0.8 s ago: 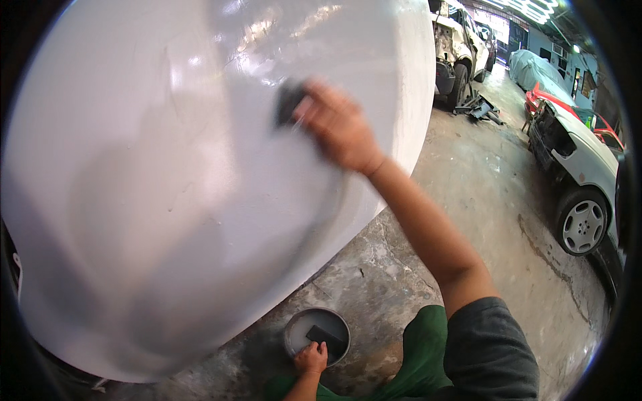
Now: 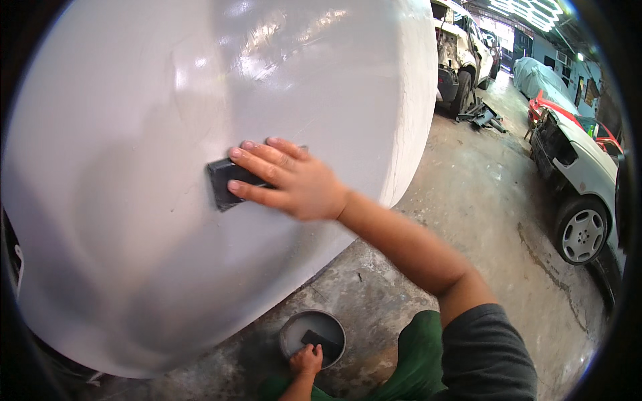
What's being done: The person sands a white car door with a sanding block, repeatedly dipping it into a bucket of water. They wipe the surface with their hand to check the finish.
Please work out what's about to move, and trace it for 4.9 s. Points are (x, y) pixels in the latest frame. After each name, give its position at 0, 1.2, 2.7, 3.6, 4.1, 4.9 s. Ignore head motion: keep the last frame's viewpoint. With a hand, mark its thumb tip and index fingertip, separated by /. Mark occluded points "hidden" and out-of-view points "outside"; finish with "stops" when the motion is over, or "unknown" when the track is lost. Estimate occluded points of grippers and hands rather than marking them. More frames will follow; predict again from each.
black sanding block: (244, 178) (324, 17) (410, 321) hidden hidden hidden
left hand: (320, 346)/(313, 352) (323, 345)/(316, 350) outside outside unknown
right hand: (275, 170)/(240, 163) (302, 6)/outside (400, 330)/(399, 324) unknown

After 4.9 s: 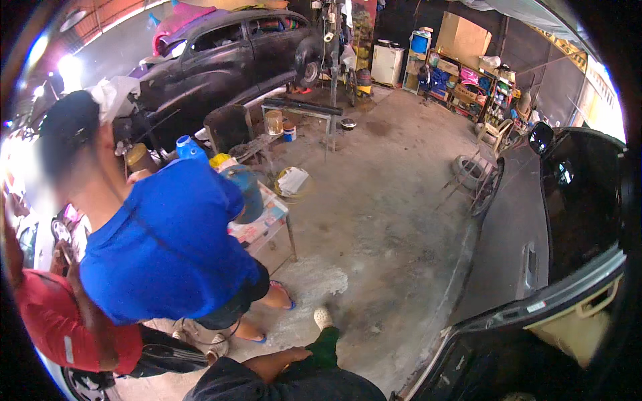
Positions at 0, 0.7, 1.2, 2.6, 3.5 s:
black sanding block: hidden (418, 312) hidden (333, 161) (289, 148)
left hand: (313, 356)/(309, 350) (345, 276)/(339, 281) (327, 251)/(323, 254) (297, 182)/(294, 191) (249, 182)/(235, 187)

